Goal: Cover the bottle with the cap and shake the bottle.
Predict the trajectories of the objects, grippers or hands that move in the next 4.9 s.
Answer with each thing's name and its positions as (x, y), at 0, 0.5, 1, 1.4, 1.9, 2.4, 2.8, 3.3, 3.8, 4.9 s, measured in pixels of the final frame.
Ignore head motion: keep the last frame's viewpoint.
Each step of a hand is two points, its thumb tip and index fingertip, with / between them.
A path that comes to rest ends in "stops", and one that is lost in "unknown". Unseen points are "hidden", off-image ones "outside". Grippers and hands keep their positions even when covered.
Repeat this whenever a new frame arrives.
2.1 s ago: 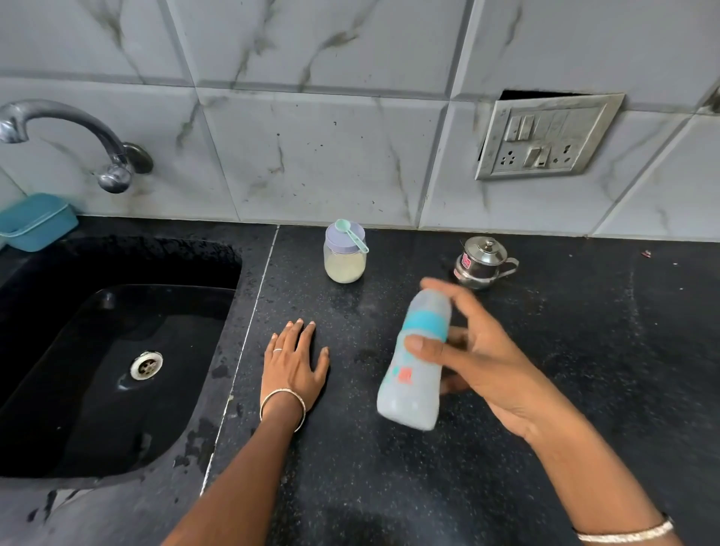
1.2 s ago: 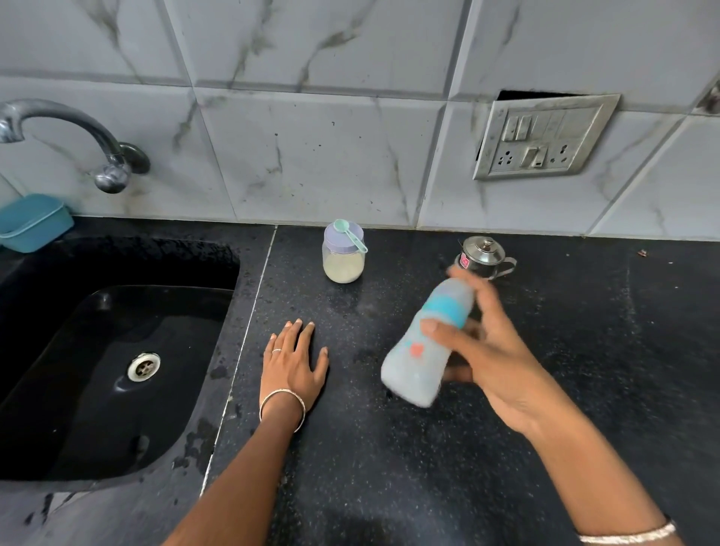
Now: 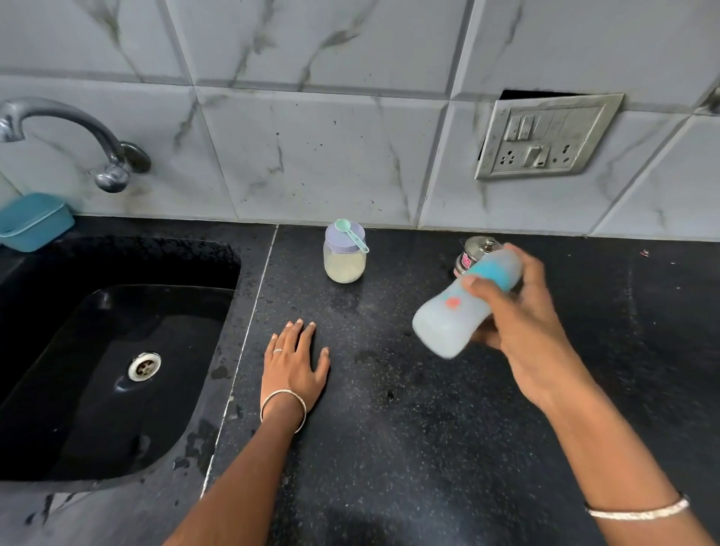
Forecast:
capped translucent baby bottle with blue collar: (466, 305) (451, 336) (450, 329) (434, 362) (451, 322) (442, 334) (459, 310) (441, 352) (469, 301) (441, 344)
right hand: (460, 284)/(487, 246) (440, 312)/(459, 270) (444, 308)/(472, 276) (424, 342)/(440, 290) (444, 314)/(474, 269) (444, 319)/(463, 271) (455, 303)/(486, 260) (435, 347)/(439, 279) (470, 303)/(500, 253) (445, 335)/(453, 272)

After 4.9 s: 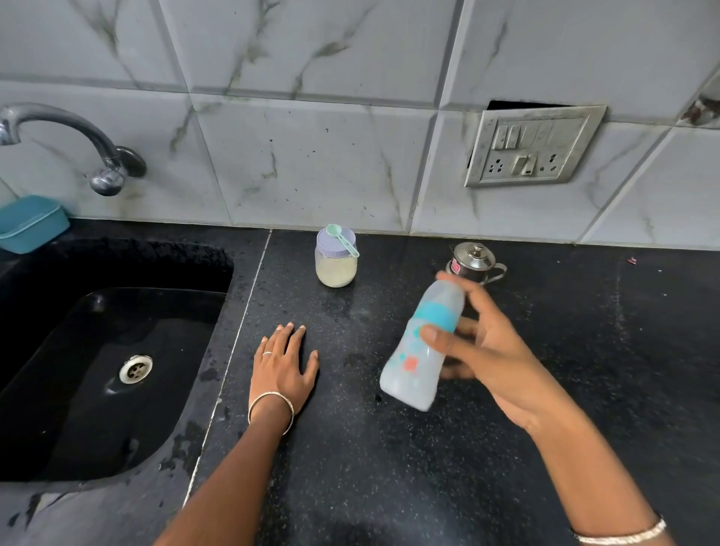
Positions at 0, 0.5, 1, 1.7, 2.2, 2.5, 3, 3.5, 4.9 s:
capped translucent baby bottle with blue collar: (423, 346) (446, 310) (421, 357) (411, 345) (437, 317) (443, 323) (420, 353) (434, 327) (443, 313)
right hand: (425, 337)/(436, 276) (450, 303)/(473, 253) (419, 349)/(429, 280) (421, 321)/(393, 316) (434, 317)/(469, 269) (446, 309)/(473, 266) (417, 344)/(433, 279) (430, 323)/(459, 274) (436, 304)/(466, 262)

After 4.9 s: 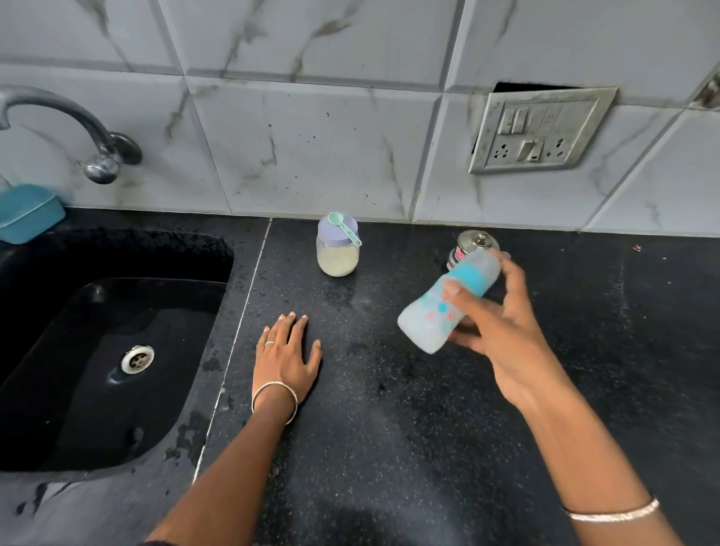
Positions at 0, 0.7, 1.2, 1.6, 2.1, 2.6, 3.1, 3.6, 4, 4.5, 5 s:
capped translucent baby bottle with blue collar: (449, 302) (430, 307) (434, 310) (439, 307) (428, 330) (404, 362) (422, 324) (432, 322) (421, 338) (432, 316) (420, 339)
right hand: (443, 293)/(473, 250) (427, 309)/(454, 253) (433, 299)/(468, 250) (434, 309)/(462, 255) (428, 321)/(441, 268) (398, 354)/(406, 290) (418, 326)/(441, 275) (431, 323)/(455, 271) (422, 332)/(441, 285) (433, 311)/(458, 272) (420, 329)/(447, 279)

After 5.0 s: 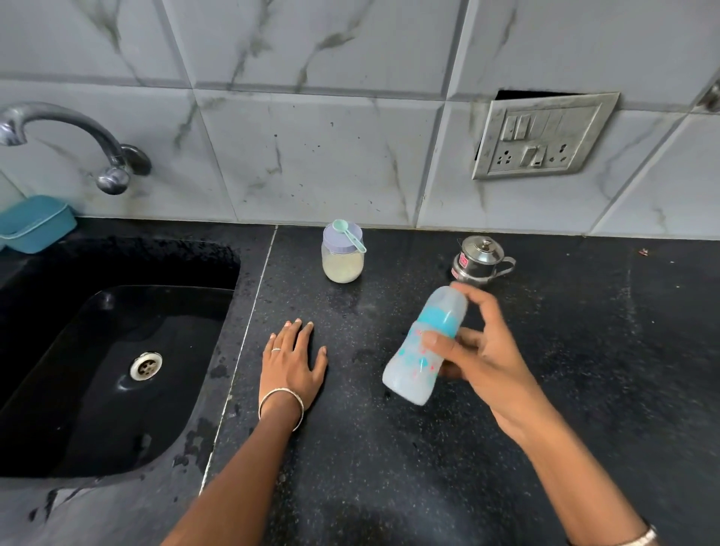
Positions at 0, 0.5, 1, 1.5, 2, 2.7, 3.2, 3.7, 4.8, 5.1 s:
capped translucent baby bottle with blue collar: (425, 346) (413, 350) (434, 321) (423, 339) (414, 337) (416, 332) (411, 336) (423, 318) (404, 347) (417, 362)
right hand: (425, 336)/(452, 286) (413, 338)/(436, 294) (433, 310)/(459, 275) (420, 318)/(436, 283) (411, 324)/(430, 277) (414, 315)/(435, 267) (406, 322)/(426, 276) (419, 307)/(445, 271) (423, 336)/(417, 322) (438, 333)/(411, 330)

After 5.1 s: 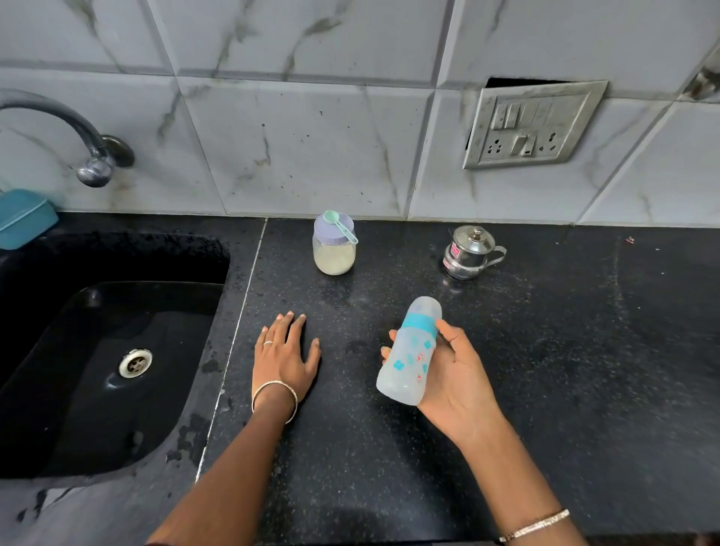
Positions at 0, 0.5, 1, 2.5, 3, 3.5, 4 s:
capped translucent baby bottle with blue collar: (411, 351) (408, 353) (412, 337) (375, 266) (382, 279) (412, 235) (398, 240)
left hand: (314, 340)/(300, 319) (314, 340)/(299, 318) (354, 301)/(351, 297) (326, 216)/(350, 218) (332, 258)/(342, 256) (324, 266)/(330, 264) (328, 272)/(334, 268)
right hand: (431, 322)/(404, 320) (417, 315)/(374, 309) (427, 300)/(382, 306) (354, 333)/(385, 265) (368, 299)/(372, 294) (380, 248)/(417, 235) (374, 258)/(408, 242)

